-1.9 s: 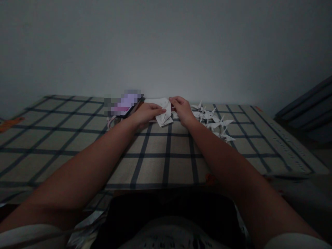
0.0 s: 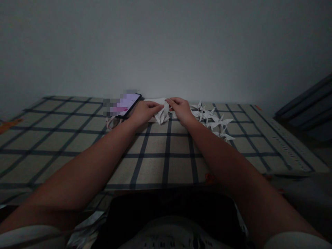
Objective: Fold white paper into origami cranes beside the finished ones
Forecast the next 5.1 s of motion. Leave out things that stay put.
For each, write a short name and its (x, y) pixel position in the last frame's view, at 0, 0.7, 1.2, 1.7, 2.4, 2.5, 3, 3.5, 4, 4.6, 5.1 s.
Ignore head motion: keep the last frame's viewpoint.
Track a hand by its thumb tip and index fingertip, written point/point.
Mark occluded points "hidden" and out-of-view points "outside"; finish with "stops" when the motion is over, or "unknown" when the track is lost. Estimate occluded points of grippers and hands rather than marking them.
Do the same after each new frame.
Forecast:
partly folded white paper crane: (162, 113) (161, 108) (163, 107) (164, 107) (164, 106) (164, 106) (164, 104) (165, 103) (164, 102) (162, 105) (161, 105)
left hand: (164, 106)/(162, 109) (161, 100)/(161, 105) (162, 103)/(162, 105) (163, 103)/(163, 101) (164, 106)/(161, 96) (163, 105)/(160, 95) (166, 103)/(168, 106) (168, 106)/(168, 108) (168, 106)/(168, 105) (161, 102)/(158, 99) (159, 102)/(157, 97)

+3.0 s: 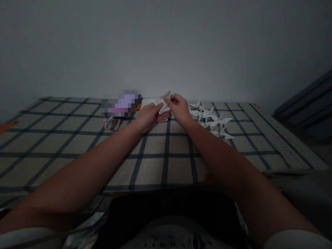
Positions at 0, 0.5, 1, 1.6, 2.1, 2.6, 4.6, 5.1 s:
partly folded white paper crane: (163, 104) (164, 103) (163, 102) (160, 105) (160, 105) (159, 106) (154, 105) (152, 106)
left hand: (165, 103)/(166, 106) (166, 106)/(166, 107) (166, 106)/(166, 105) (159, 102)/(156, 99) (158, 102)/(155, 97) (160, 105)/(155, 94) unknown
right hand: (164, 97)/(167, 101) (165, 95)/(168, 100) (164, 97)/(166, 100) (163, 102)/(163, 99) (163, 103)/(163, 96) (160, 103)/(162, 103) (158, 108)/(159, 113) (156, 110)/(160, 116)

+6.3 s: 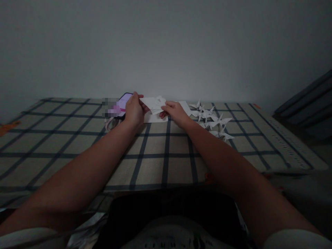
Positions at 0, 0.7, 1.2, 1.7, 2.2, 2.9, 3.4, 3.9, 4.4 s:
partly folded white paper crane: (153, 105) (158, 107) (154, 112) (157, 112) (158, 112) (161, 113) (160, 109) stops
left hand: (134, 88)/(142, 95) (145, 89)/(154, 98) (145, 91)/(157, 99) (147, 91)/(158, 99) (151, 94)/(160, 97) (160, 109)/(158, 97) (159, 108)/(158, 102) (156, 107)/(157, 102) (160, 106)/(159, 108)
right hand: (160, 107)/(162, 112) (155, 115)/(159, 111) (153, 124)/(152, 107) (159, 115)/(152, 109) (160, 111)/(154, 110) (159, 108)/(159, 111) (159, 106)/(162, 112) (162, 108)/(159, 105) (160, 104)/(167, 110)

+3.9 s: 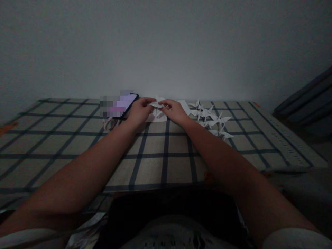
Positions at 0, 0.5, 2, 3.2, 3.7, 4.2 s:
left hand: (155, 107)/(156, 101) (159, 106)/(158, 107) (156, 102)/(154, 104) (159, 108)/(157, 99) (158, 103)/(156, 103) unknown
right hand: (161, 108)/(158, 105) (159, 103)/(166, 109) (160, 101)/(158, 102) (162, 101)/(157, 100) (162, 101)/(159, 104) (158, 106)/(159, 107)

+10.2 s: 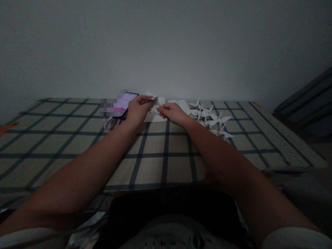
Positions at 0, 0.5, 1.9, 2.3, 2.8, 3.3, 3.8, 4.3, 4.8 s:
partly folded white paper crane: (154, 104) (153, 104) (160, 104) (160, 105) (163, 111) (164, 111) (161, 105) stops
left hand: (155, 101)/(152, 98) (153, 99)/(151, 98) (159, 100)/(160, 104) (160, 101)/(160, 104) (164, 107)/(163, 112) (164, 108)/(163, 111) (159, 101)/(160, 103) (160, 103)/(153, 91) (161, 104)/(156, 94)
right hand: (156, 109)/(158, 115) (155, 110)/(158, 114) (162, 100)/(163, 104) (162, 100)/(163, 104) (162, 100)/(163, 103) (163, 97)/(164, 103) (159, 101)/(161, 101) (159, 103)/(160, 104) (161, 99)/(164, 102)

